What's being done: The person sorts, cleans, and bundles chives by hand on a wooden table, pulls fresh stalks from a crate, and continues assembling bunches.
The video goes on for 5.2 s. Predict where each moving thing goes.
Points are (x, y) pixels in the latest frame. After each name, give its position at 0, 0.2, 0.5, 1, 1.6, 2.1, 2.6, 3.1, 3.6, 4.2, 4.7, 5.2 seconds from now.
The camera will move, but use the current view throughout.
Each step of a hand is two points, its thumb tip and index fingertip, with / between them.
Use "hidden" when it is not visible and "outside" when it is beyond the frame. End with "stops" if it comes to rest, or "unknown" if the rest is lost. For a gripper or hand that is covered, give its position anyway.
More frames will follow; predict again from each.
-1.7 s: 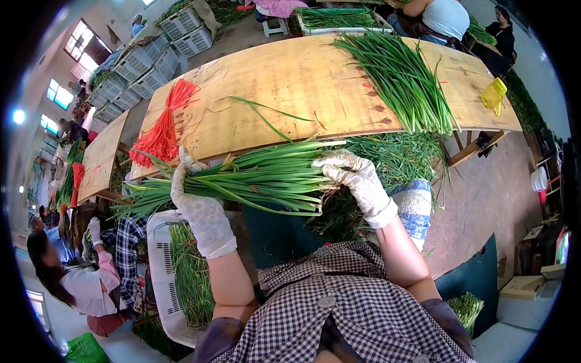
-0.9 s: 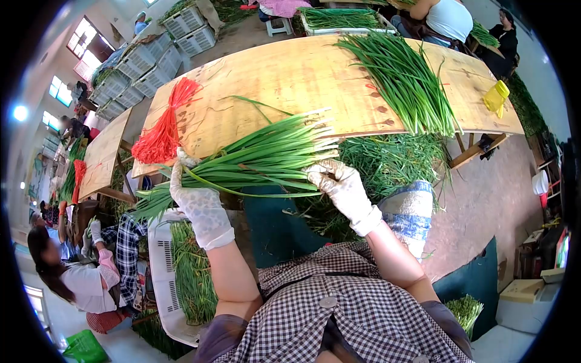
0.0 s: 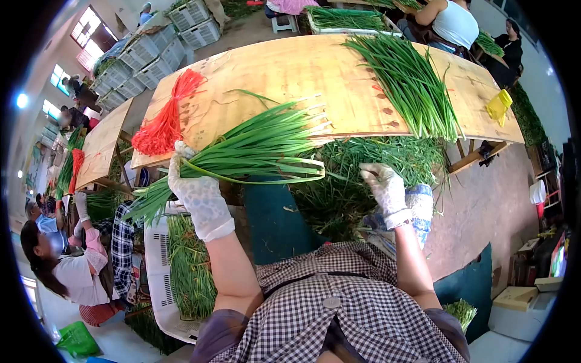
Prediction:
large bunch of green chives: (241, 152) (243, 152) (242, 153) (242, 152) (245, 156) (242, 159) (245, 160) (242, 164) (248, 160) (230, 154) (226, 157) (221, 159)
left hand: (176, 155)/(179, 143) (180, 154)/(183, 142) (177, 155)/(181, 144) (179, 152)/(183, 141) (176, 156)/(182, 147) (173, 159)/(179, 146) (173, 157)/(180, 141) (165, 156)/(173, 144) (174, 157)/(183, 141) (163, 164)/(167, 151) (164, 159)/(168, 146) (176, 152)/(181, 137)
right hand: (363, 175)/(364, 168) (324, 180)/(325, 166) (343, 176)/(345, 176) (320, 184)/(328, 176) (363, 169)/(367, 155) (363, 166)/(364, 165) (335, 168)/(328, 158) (365, 189)/(360, 191) (317, 176)/(316, 165) (368, 172)/(366, 169) (350, 168)/(344, 172) (289, 178)/(282, 183)

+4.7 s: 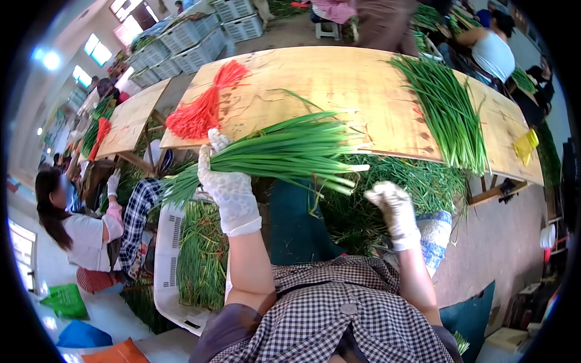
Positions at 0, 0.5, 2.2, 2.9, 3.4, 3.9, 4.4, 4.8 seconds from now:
large bunch of green chives: (268, 154) (260, 157) (309, 175) (296, 174) (299, 174) (282, 174) (292, 184) (293, 189)
left hand: (203, 145)/(209, 133) (221, 141)/(227, 127) (231, 151)/(242, 150) (215, 151)/(225, 135) (223, 151)/(231, 152) (200, 152)/(208, 136) (204, 156)/(211, 143) (206, 158)/(214, 152)
right hand: (386, 186)/(380, 189) (333, 186)/(324, 190) (376, 194)/(368, 189) (381, 195)/(379, 185) (393, 182)/(394, 171) (403, 188)/(402, 184) (378, 196)/(372, 184) (377, 193)/(369, 185)

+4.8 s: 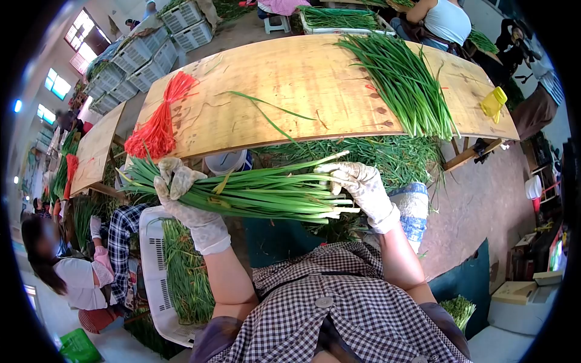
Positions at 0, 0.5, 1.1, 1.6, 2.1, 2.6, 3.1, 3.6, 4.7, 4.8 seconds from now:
large bunch of green chives: (241, 192) (231, 192) (209, 200) (192, 205) (274, 73) (293, 84) stops
small bunch of green chives: hidden hidden hidden hidden hidden hidden hidden (272, 122) (222, 133) (225, 134)
loose forked chive leaf: (260, 103) (260, 103) (260, 103) (238, 110) hidden hidden hidden hidden hidden hidden
left hand: (156, 179)/(162, 171) (165, 181)/(173, 180) (127, 208)/(127, 203) (113, 208)/(113, 204) (202, 83)/(220, 57) (259, 155)/(258, 154) (313, 207)/(303, 195) (290, 143)/(283, 139) (229, 144)/(234, 135) (233, 147)/(236, 137)
right hand: (333, 179)/(323, 172) (337, 174)/(327, 169) (369, 164)/(364, 155) (272, 152)/(265, 149) (314, 117)/(325, 89) (287, 162)/(292, 159) (315, 138)/(310, 140) (346, 201)/(350, 200) (336, 201)/(340, 196) (340, 200)/(342, 192)

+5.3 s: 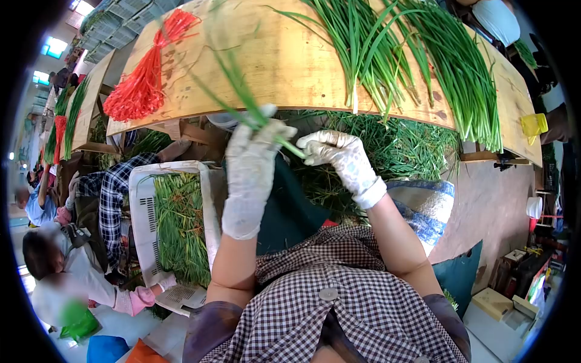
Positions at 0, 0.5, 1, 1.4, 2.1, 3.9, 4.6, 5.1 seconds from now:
small bunch of green chives: (247, 102) (173, 111) (169, 136) (209, 103) (295, 111) (248, 113) (233, 120) (268, 112)
left hand: (272, 128)/(268, 108) (210, 119)/(214, 123) (220, 139)/(213, 139) (236, 117)/(240, 121) (318, 153)/(318, 148) (284, 142)/(288, 133) (254, 123)/(264, 148) (314, 136)/(314, 124)
right hand: (312, 148)/(307, 145) (317, 201)/(321, 199) (352, 175)/(357, 175) (370, 151)/(368, 161) (328, 197)/(332, 182) (343, 212)/(354, 205) (384, 101)/(369, 116) (353, 165)/(338, 173)

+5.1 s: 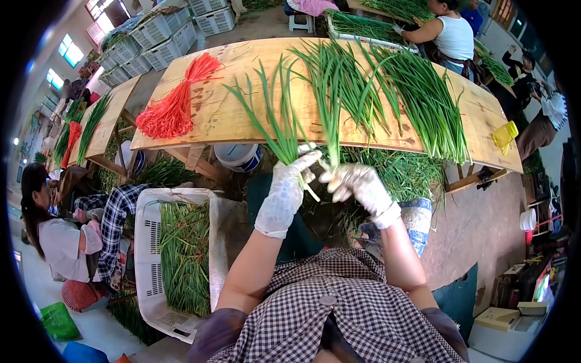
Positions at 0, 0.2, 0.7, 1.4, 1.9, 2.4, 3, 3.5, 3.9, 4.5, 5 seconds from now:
small bunch of green chives: (281, 138) (283, 142) (284, 136) (297, 137) (279, 137) (287, 144) (254, 127) (289, 141) (282, 142) (279, 139) (262, 134)
left hand: (312, 154)/(312, 148) (315, 160)/(312, 161) (312, 156)/(303, 164) (330, 166)/(323, 160) (304, 164)/(304, 155) (307, 167)/(317, 167) (280, 141)/(289, 148) (322, 170)/(318, 163) (321, 173)/(315, 165) (322, 167)/(313, 164) (305, 160)/(297, 156)
right hand: (339, 170)/(329, 177) (364, 144)/(358, 155) (364, 148)/(354, 156) (333, 144)/(341, 143) (413, 236)/(406, 239) (341, 161)/(340, 159) (335, 157)/(338, 164) (339, 193)/(328, 194) (330, 188)/(326, 184) (340, 181)/(337, 172) (341, 197)/(342, 199)

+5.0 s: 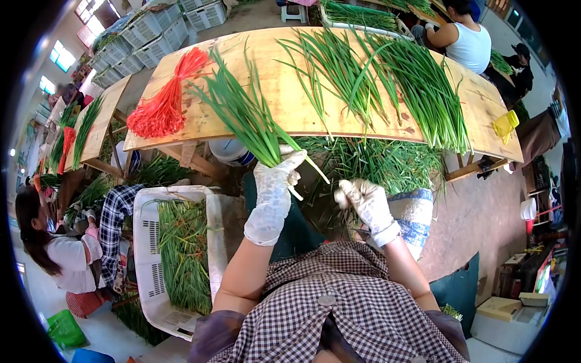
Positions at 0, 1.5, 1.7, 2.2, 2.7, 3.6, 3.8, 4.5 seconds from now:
small bunch of green chives: (254, 129) (274, 135) (257, 129) (274, 133) (241, 125) (276, 128) (279, 132) (268, 130)
left hand: (301, 154)/(291, 150) (315, 163)/(310, 157) (288, 142)/(292, 142) (318, 162)/(311, 162) (280, 137)/(270, 125) (316, 159)/(310, 154) (322, 165)/(314, 161) (310, 156)/(303, 144)
right hand: (340, 191)/(340, 194) (321, 176)/(317, 179) (330, 134)/(343, 137) (328, 173)/(326, 168) (354, 213)/(358, 206) (348, 178)/(340, 177) (338, 171)/(334, 171) (365, 150)/(368, 148)

